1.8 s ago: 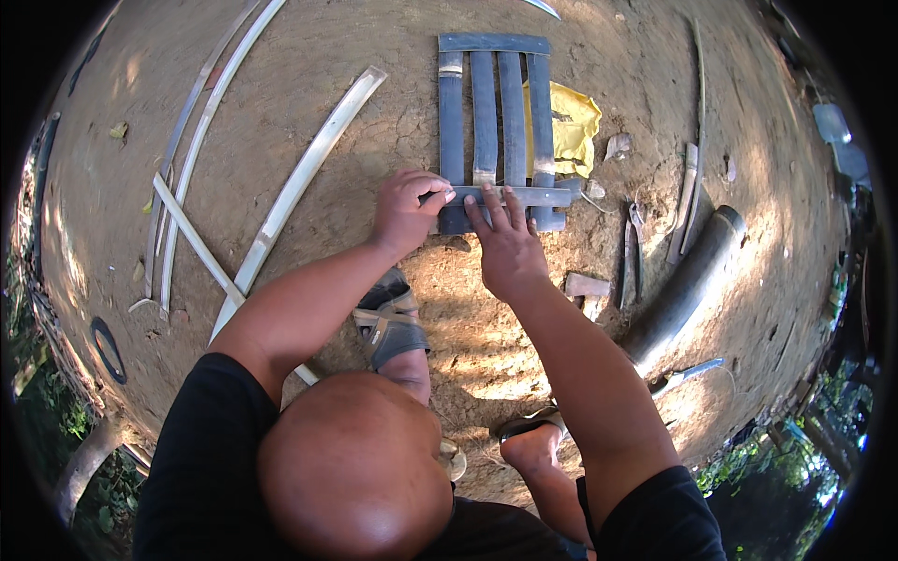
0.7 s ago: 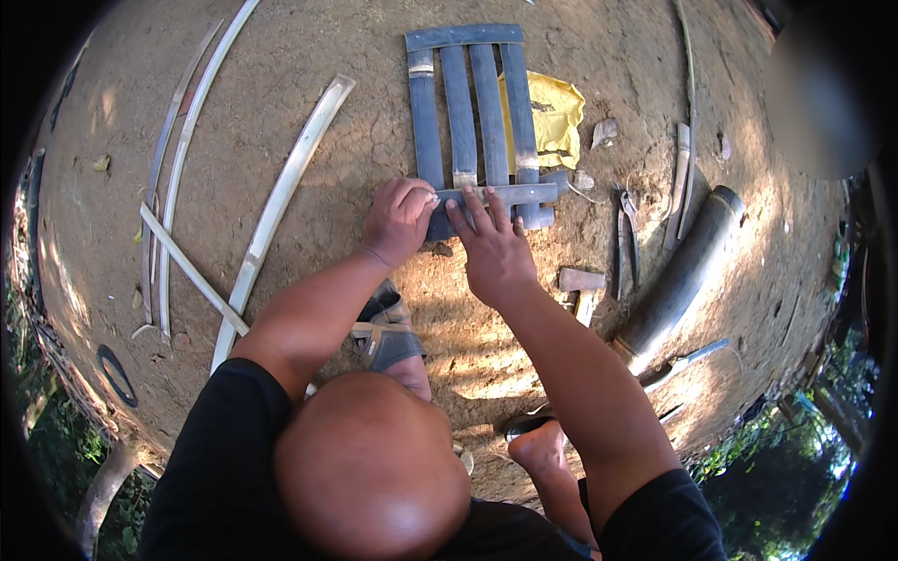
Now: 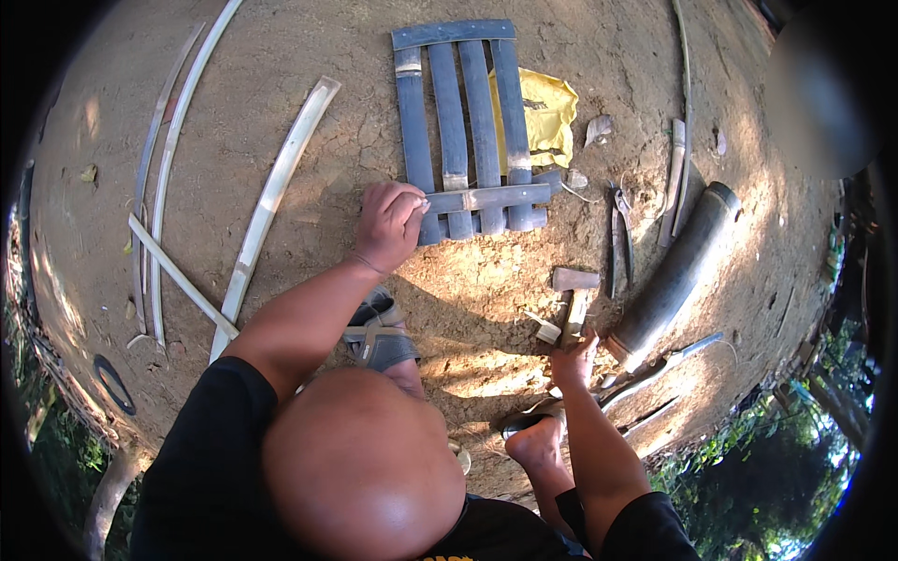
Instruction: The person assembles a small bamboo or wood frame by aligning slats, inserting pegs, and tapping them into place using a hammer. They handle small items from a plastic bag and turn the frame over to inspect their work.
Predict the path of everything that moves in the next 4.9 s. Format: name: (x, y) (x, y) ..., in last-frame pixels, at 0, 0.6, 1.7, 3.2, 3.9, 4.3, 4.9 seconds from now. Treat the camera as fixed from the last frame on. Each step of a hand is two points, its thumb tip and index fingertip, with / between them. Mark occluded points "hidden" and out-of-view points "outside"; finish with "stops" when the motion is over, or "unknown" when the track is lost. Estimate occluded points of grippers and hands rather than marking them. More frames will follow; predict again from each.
wooden-handled hatchet: (577, 289) (463, 236) (476, 212) (486, 224) (454, 227) (451, 228) (504, 228)
left hand: (424, 205)/(420, 206) (421, 205)/(418, 203) (424, 209)/(420, 206) (414, 237)/(409, 195) (402, 216)/(411, 202) (401, 216)/(412, 204) (419, 211)/(417, 191)
right hand: (560, 349)/(586, 328) (484, 321)/(494, 296) (498, 294)/(507, 269) (500, 308)/(512, 284) (487, 301)/(496, 270) (484, 300)/(492, 270) (507, 309)/(519, 285)

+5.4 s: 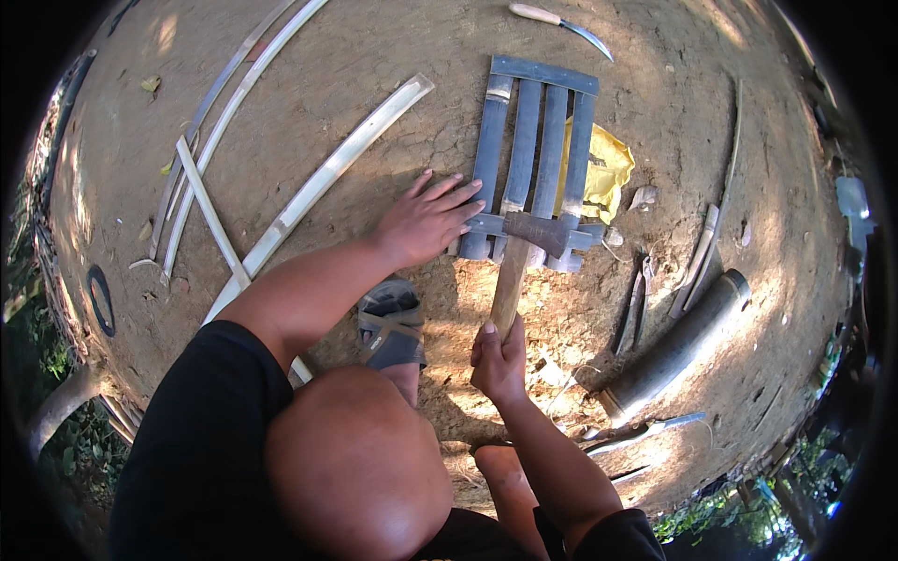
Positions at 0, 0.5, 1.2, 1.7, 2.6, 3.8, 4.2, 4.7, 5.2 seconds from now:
wooden-handled hatchet: (528, 244) (527, 248) (547, 244) (514, 225) (558, 233) (525, 228) (550, 207) (580, 244) (534, 246)
left hand: (464, 228)/(478, 201) (464, 230)/(478, 201) (478, 251)/(482, 189) (481, 248)/(487, 189) unknown
right hand: (488, 323)/(489, 317) (482, 326)/(486, 316) (523, 323)/(535, 304) (516, 315)/(532, 286) (525, 314)/(538, 288) (495, 321)/(512, 297) (530, 315)/(550, 283) (535, 323)/(554, 294) (480, 315)/(484, 312)

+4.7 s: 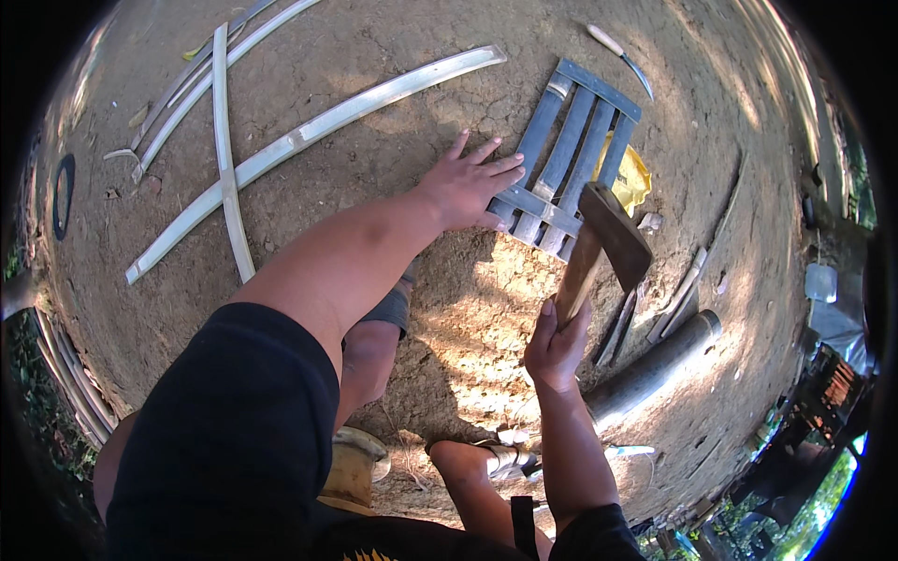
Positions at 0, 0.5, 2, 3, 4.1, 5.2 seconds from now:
wooden-handled hatchet: (605, 238) (559, 230) (591, 293) (598, 332) (576, 290) (538, 238)
right hand: (544, 308)/(567, 283) (488, 288)/(490, 288) (538, 295)/(548, 281) (552, 292)/(563, 268) (526, 343)/(533, 338) (522, 317)/(538, 294)

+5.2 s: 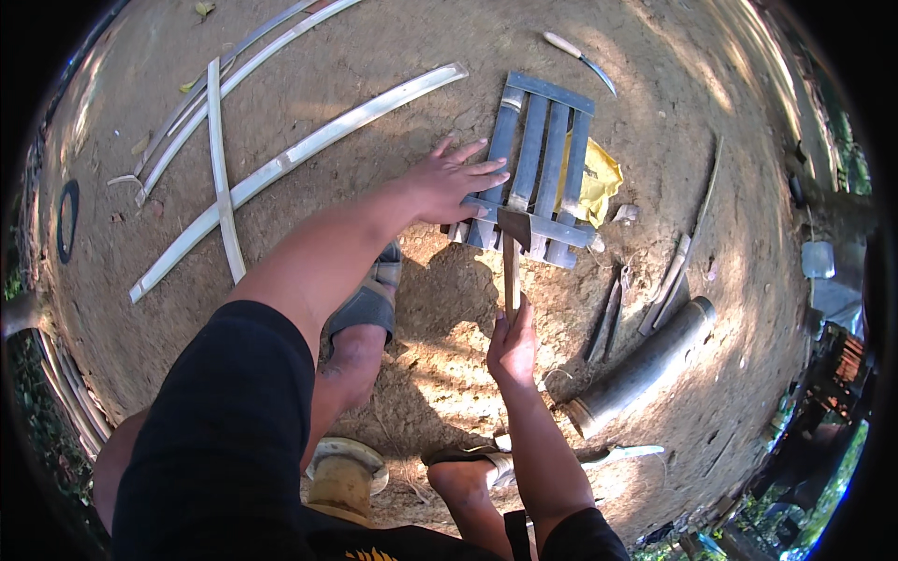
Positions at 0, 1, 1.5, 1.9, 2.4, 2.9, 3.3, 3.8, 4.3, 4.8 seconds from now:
slatted bamboo frame: (540, 165) (540, 165) (540, 165) (540, 165) (540, 162) (533, 163) (570, 162) (850, 184) hidden hidden
wooden-handled hatchet: (514, 238) (509, 243) (589, 286) (520, 230) (589, 313) (565, 323) (576, 332) stops
left hand: (473, 208)/(499, 175) (471, 205)/(499, 182) (472, 211)/(500, 186) (471, 210)/(499, 186) (459, 216)/(469, 184) (456, 206)/(436, 196) (506, 195)/(498, 201) (715, 258)/(704, 218) unknown
right hand: (504, 315)/(519, 292) (513, 311)/(527, 284) (526, 300)/(543, 282) (524, 308)/(539, 292) (555, 376)/(580, 361) (507, 393)/(546, 373) (547, 397)/(571, 374) (746, 468)/(757, 429) unknown

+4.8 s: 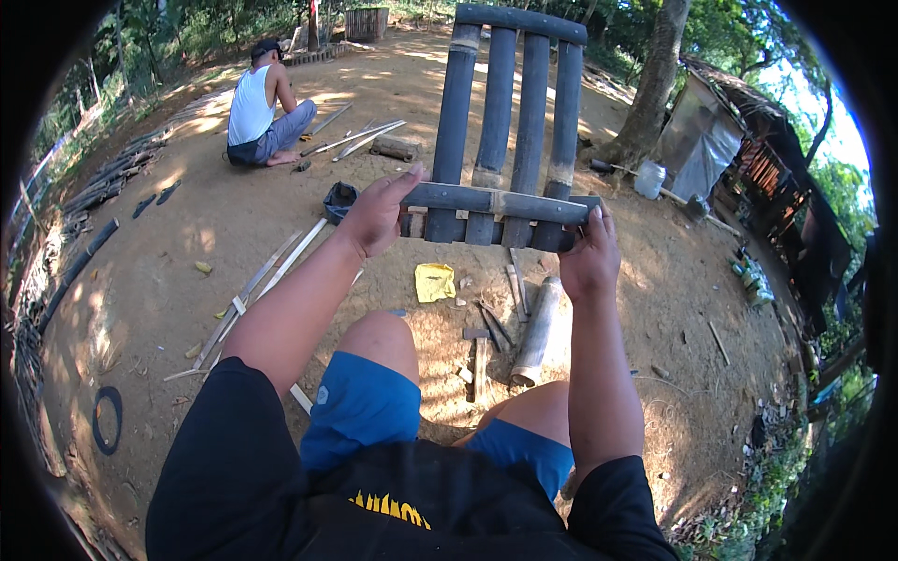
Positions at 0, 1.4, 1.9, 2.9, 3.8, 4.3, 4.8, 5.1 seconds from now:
slatted bamboo frame: (511, 129) (527, 112) (429, 171) (340, 321) (342, 327) (340, 328) (350, 336) (359, 346)
short bamboo slat piece: hidden hidden hidden (467, 292) (457, 309) (456, 311) (455, 331) (463, 341)
left hand: (413, 166)/(439, 180) (368, 139)/(453, 161) (347, 148)/(374, 142) (270, 285)/(344, 219) (285, 299)/(356, 237) (285, 307)/(352, 242) (290, 316)/(376, 252) (303, 316)/(387, 262)
right hand: (597, 210)/(588, 197) (618, 182)/(604, 173) (556, 262)/(557, 249) (471, 335)/(488, 326) (454, 349)/(460, 367) (450, 348)/(473, 363) (448, 377)/(472, 319) (461, 388)/(474, 321)

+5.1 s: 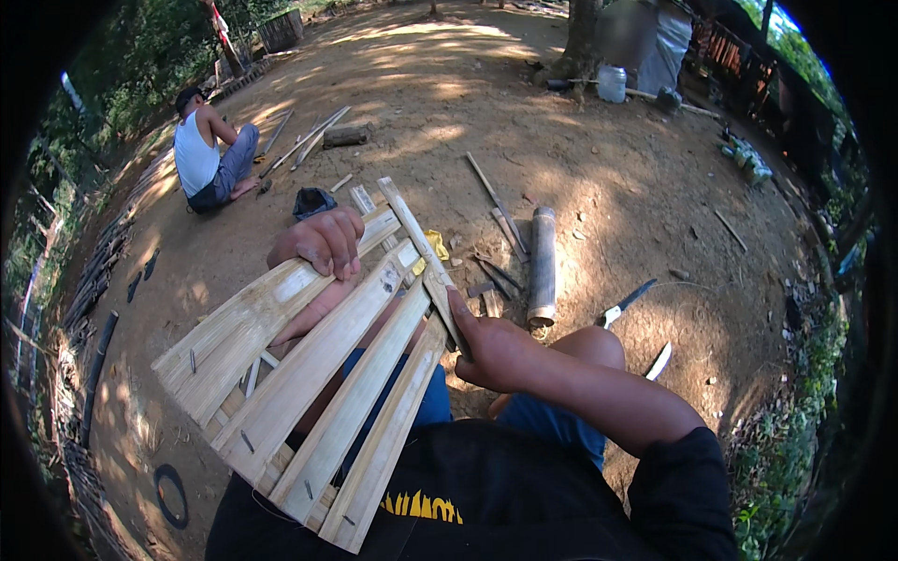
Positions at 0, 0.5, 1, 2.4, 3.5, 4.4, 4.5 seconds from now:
slatted bamboo frame: (334, 358) (431, 227) (403, 223) (523, 285) (353, 288) (444, 280) (446, 279)
short bamboo slat piece: (448, 311) (463, 322) (466, 278) (472, 334) (482, 354) (457, 325) (457, 325)
left hand: (257, 357)/(320, 270) (381, 232)/(405, 186) (452, 273)/(445, 257) (461, 310)/(474, 288) (352, 292)/(335, 291) (338, 253)/(331, 258) (340, 254)/(331, 258)
right hand: (462, 361)/(454, 286) (476, 339)/(474, 299) (462, 330)/(482, 282) (486, 353)/(476, 331) (482, 377)/(490, 355) (516, 275)/(507, 275) (520, 272)/(510, 271)

